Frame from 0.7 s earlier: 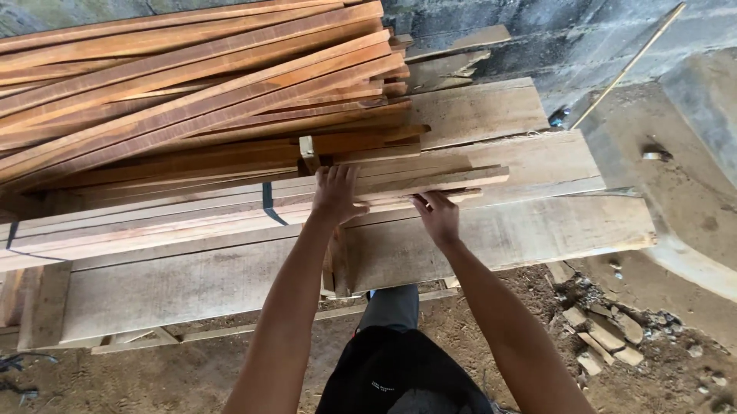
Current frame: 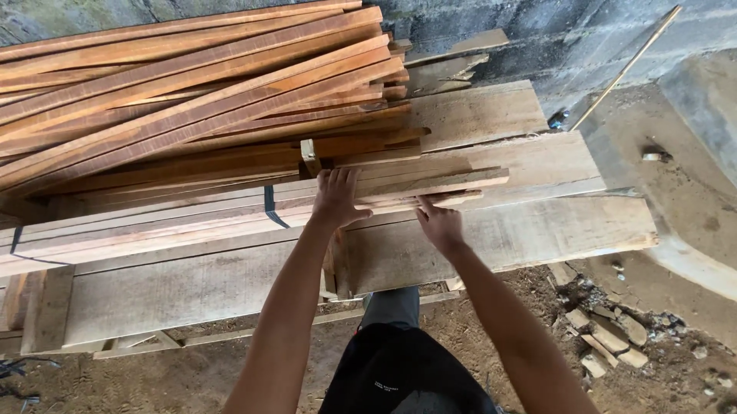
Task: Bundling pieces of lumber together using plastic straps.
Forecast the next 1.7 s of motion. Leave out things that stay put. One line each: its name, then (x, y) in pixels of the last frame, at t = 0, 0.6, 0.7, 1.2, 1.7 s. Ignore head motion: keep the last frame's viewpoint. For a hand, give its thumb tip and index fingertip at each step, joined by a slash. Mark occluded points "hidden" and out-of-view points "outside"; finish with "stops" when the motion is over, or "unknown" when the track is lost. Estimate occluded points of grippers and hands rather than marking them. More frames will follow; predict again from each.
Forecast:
right hand: (418, 209)/(416, 196) (437, 204)/(446, 193) (438, 203)/(446, 194) (441, 207)/(445, 196) (444, 208)/(444, 200)

